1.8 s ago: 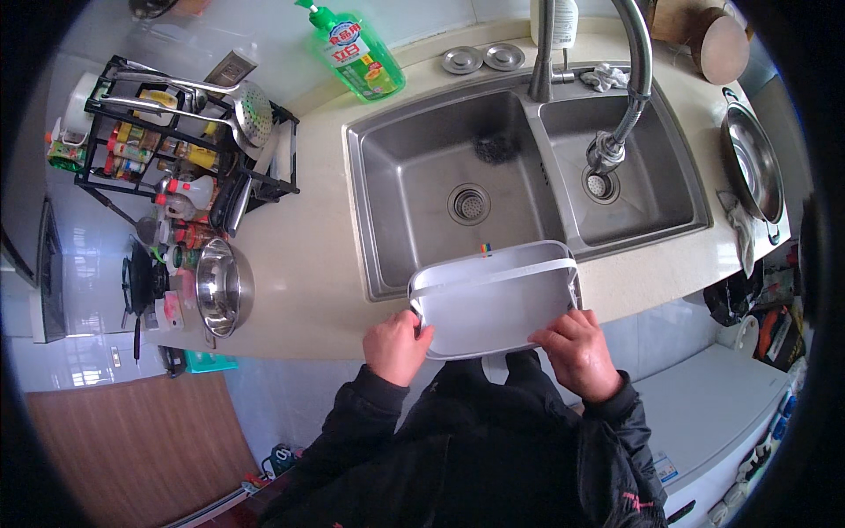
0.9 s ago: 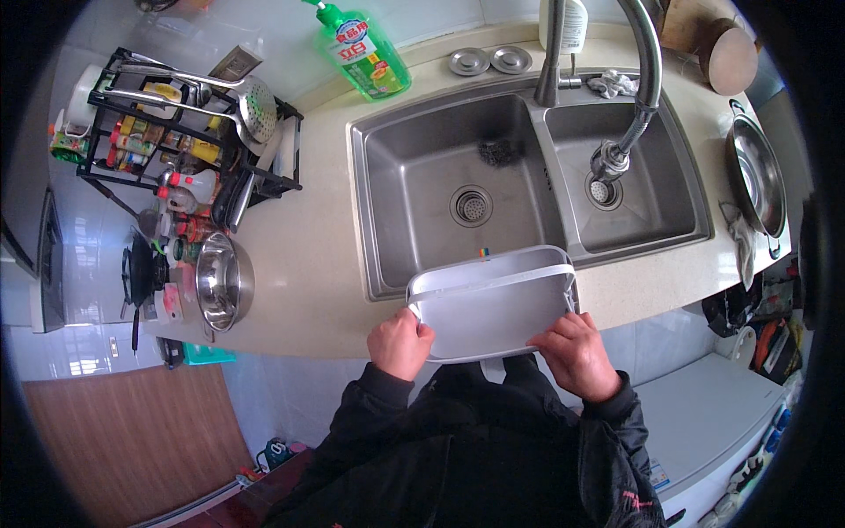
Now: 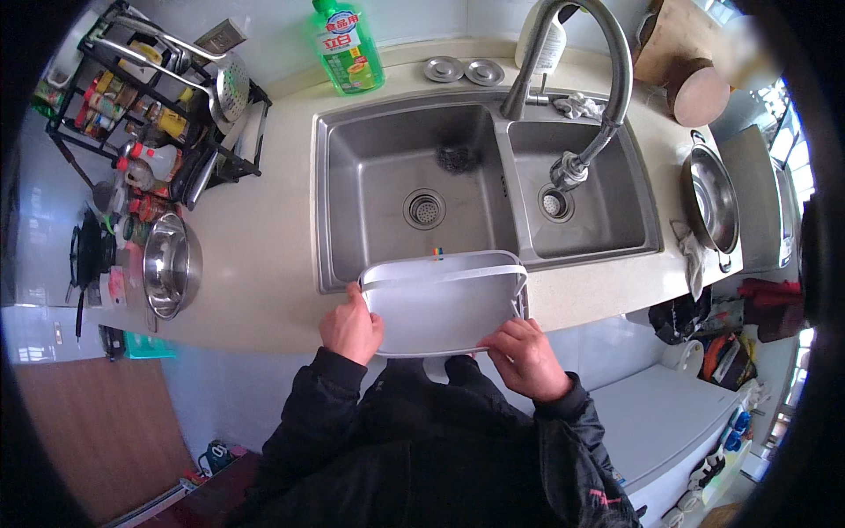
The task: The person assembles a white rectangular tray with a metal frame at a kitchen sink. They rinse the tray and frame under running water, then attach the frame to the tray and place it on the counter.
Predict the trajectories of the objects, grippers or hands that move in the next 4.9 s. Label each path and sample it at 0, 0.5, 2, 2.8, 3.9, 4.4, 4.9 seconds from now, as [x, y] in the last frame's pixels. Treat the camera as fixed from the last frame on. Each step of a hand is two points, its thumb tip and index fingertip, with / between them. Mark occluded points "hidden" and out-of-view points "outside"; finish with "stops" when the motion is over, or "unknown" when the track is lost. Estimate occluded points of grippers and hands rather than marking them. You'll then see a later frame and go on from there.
white tray with gray folding frame: [442, 306] [444, 308] [454, 306] [450, 307] [469, 307] [479, 313] [448, 309]
white U-shaped handle: [444, 275] [445, 277] [455, 279] [452, 281] [405, 279] [517, 268] [381, 182]
left hand: [370, 314]/[350, 288] [375, 314]/[359, 290] [385, 315]/[367, 283] [381, 313]/[365, 291] [532, 265]/[519, 262] [523, 253]/[506, 252] [367, 187]/[383, 194]
right hand: [497, 355]/[488, 345] [498, 355]/[491, 351] [530, 312]/[545, 315] [540, 308]/[549, 295] [526, 309]/[537, 286] [534, 306]/[541, 289] [527, 302]/[532, 284]

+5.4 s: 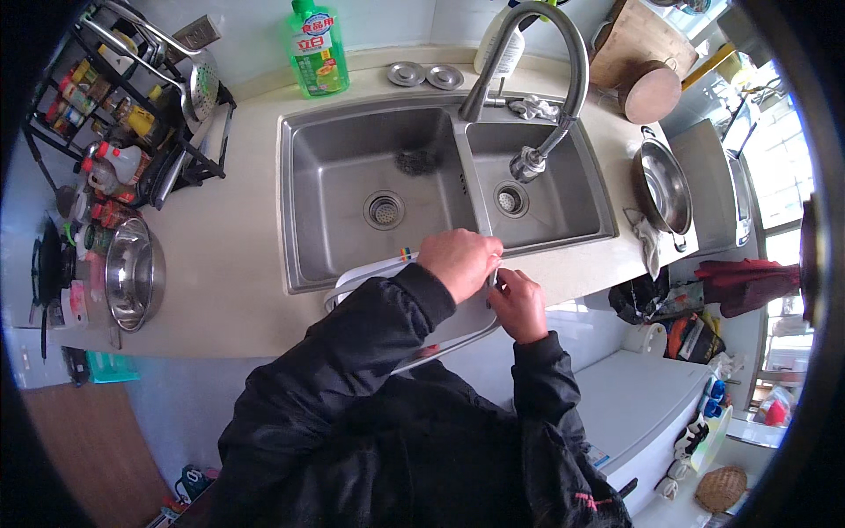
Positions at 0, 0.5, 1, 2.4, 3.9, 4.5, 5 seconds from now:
white tray with gray folding frame: [429, 310] [432, 313] [424, 296] [423, 303] [425, 292] [419, 297] [428, 296]
white U-shaped handle: [376, 272] [365, 275] [372, 254] [370, 260] [452, 276] stops
left hand: [496, 257]/[493, 253] [497, 260]/[487, 252] [506, 249]/[503, 241] [482, 261]/[483, 260] [339, 312]/[332, 276] [341, 319]/[326, 282] [342, 316]/[337, 286]
right hand: [494, 291]/[496, 277] [490, 287]/[494, 282] [483, 285]/[487, 280] [478, 272]/[487, 273] [368, 295]/[370, 286] [371, 285]/[381, 279] [368, 288]/[379, 286]

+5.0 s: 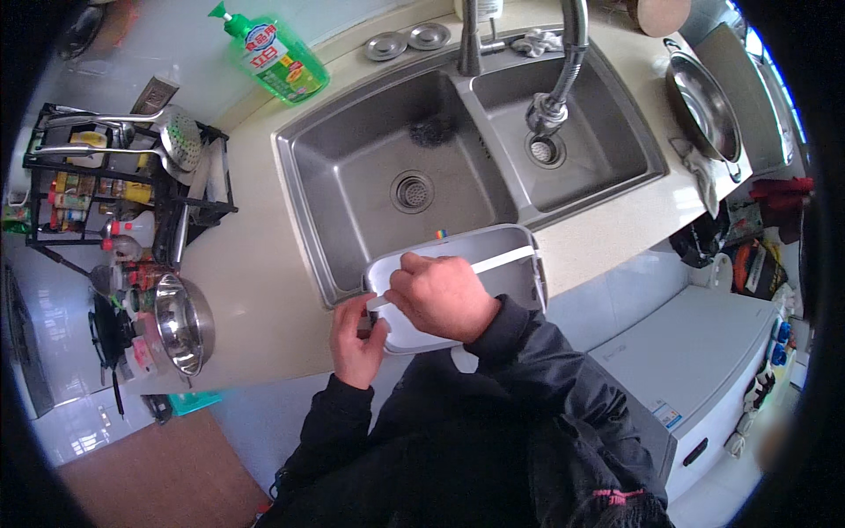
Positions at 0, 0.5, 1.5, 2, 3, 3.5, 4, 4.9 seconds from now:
white tray with gray folding frame: [469, 284] [458, 286] [426, 255] [381, 206] [424, 184] [380, 186] [360, 197] [379, 259]
white U-shaped handle: [481, 267] [563, 245] [528, 233] [479, 227] [398, 239] [430, 188] [378, 155] [372, 151]
left hand: [383, 322]/[370, 294] [378, 315]/[359, 292] [351, 309]/[320, 263] [301, 228]/[286, 185] [354, 203]/[351, 138] [294, 211]/[284, 145] [255, 227]/[252, 151] [221, 198]/[236, 163]
right hand: [395, 297]/[407, 291] [557, 245]/[574, 223] [536, 242]/[542, 211] [488, 247]/[504, 221] [385, 263]/[398, 247] [422, 209]/[427, 193] [394, 170]/[390, 130] [378, 174]/[379, 169]

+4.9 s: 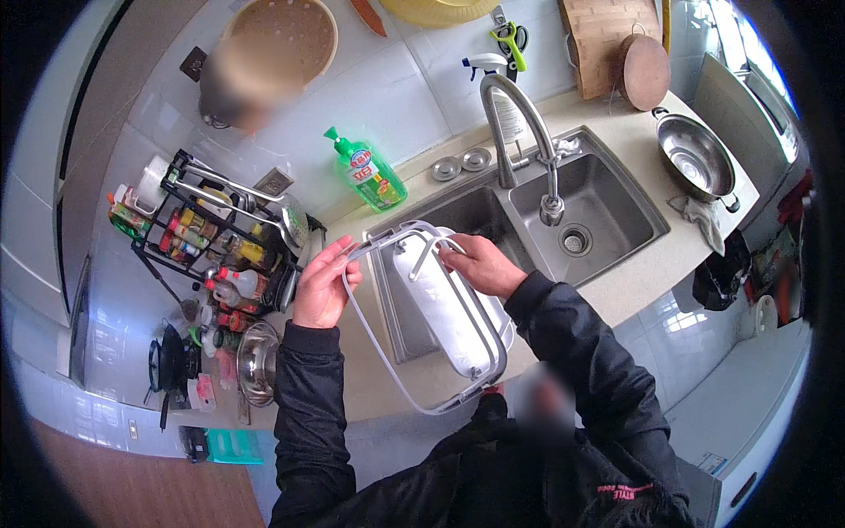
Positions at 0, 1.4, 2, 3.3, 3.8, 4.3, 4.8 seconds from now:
white tray with gray folding frame: [440, 310] [434, 289] [442, 293] [507, 338] [509, 339] [462, 295] [436, 278]
white U-shaped handle: [437, 242] [452, 290] [456, 293] [402, 341] [420, 320] [342, 278] [504, 270]
white U-shaped handle: hidden hidden hidden [561, 368] [593, 354] [590, 310] [523, 319]
left hand: [342, 258]/[350, 240] [450, 325]/[443, 316] [458, 329]/[454, 325] [410, 353]/[413, 353] [437, 337]/[432, 336] [391, 306]/[372, 287] [505, 340]/[491, 334]
right hand: [440, 254]/[441, 254] [462, 290]/[470, 266] [462, 289]/[468, 261] [547, 305]/[546, 296] [571, 310]/[570, 308] [565, 303]/[562, 298] [496, 323]/[492, 311]

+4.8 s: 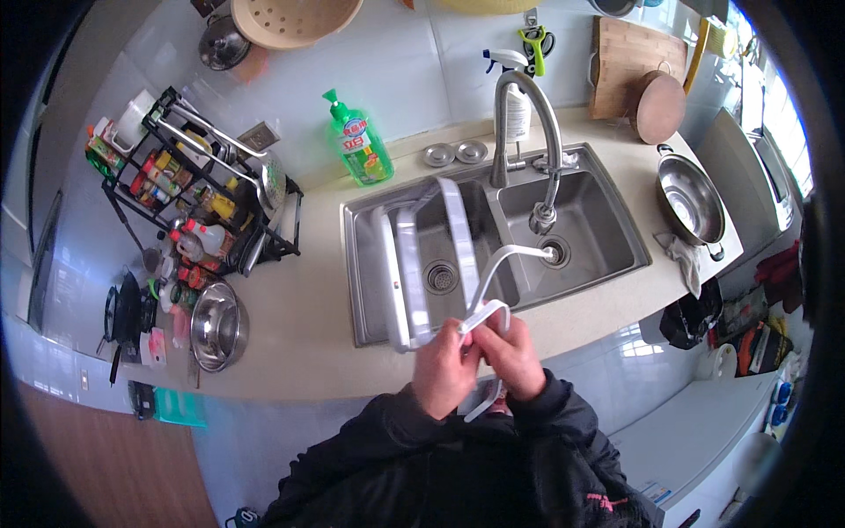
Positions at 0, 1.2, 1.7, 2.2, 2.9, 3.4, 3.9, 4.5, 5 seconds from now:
white tray with gray folding frame: [416, 267] [482, 360] [416, 370] [401, 371] [402, 374] [391, 379] stops
white U-shaped handle: [488, 271] [402, 323] [324, 367] [298, 319] [286, 316] stops
white U-shaped handle: [499, 323] [597, 307] [505, 283] [479, 290] [387, 285] [419, 316] [411, 314] stops
left hand: [477, 342]/[464, 333] [416, 338]/[407, 344] [341, 378]/[342, 383] [296, 329]/[292, 325] [342, 340]/[332, 335] stops
right hand: [471, 324]/[468, 310] [548, 303]/[542, 294] [454, 296]/[447, 292] [434, 294]/[431, 289] [384, 295]/[380, 278] [359, 319]/[355, 316] [354, 317]/[350, 312] stops

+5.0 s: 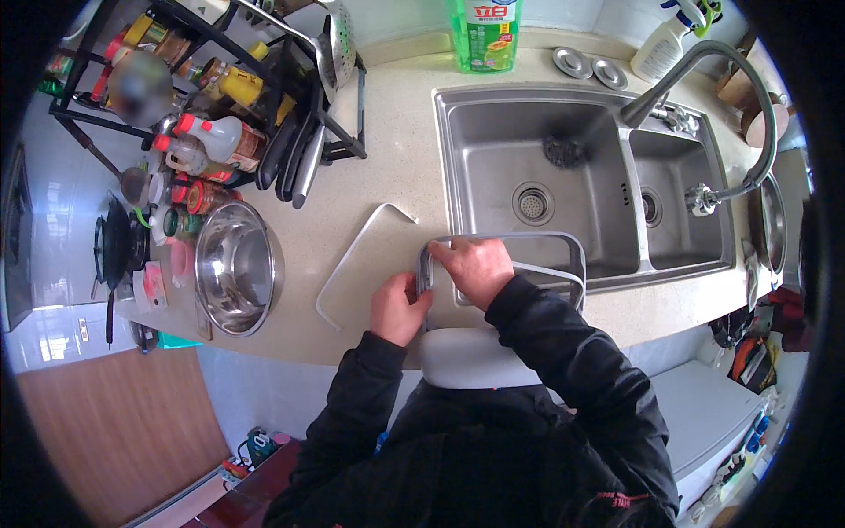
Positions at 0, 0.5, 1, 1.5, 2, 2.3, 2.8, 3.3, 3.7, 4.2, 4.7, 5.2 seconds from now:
white tray with gray folding frame: [486, 339] [486, 341] [501, 333] [503, 332] [504, 332] [505, 333] [506, 332] [506, 327] [501, 331] [496, 330] [497, 330] [504, 335]
white U-shaped handle: [347, 251] [347, 251] [347, 251] [347, 251] [347, 251] [347, 251] [347, 251] [347, 251] [348, 241] [399, 219] [497, 326] [498, 322]
white U-shaped handle: [527, 267] [522, 268] [501, 241] [500, 240] stops
left hand: [430, 291]/[415, 282] [428, 284]/[412, 279] [432, 281]/[418, 280] [434, 280]/[423, 279] [434, 280]/[424, 278] [434, 280]/[423, 278] [434, 278]/[423, 275] [389, 261]/[371, 259] [333, 277]/[328, 265] [381, 278]/[399, 263] [464, 328]/[464, 325] [466, 318]/[470, 315]
right hand: [450, 263]/[439, 248] [444, 266]/[436, 250] [582, 255]/[587, 251] [578, 272]/[589, 259] [580, 269]/[593, 244] [579, 269]/[593, 226] [580, 269]/[594, 220] [573, 269]/[581, 262] [573, 259]/[574, 263] [570, 259]/[570, 255] [568, 258]/[565, 251] [569, 261]/[582, 276]

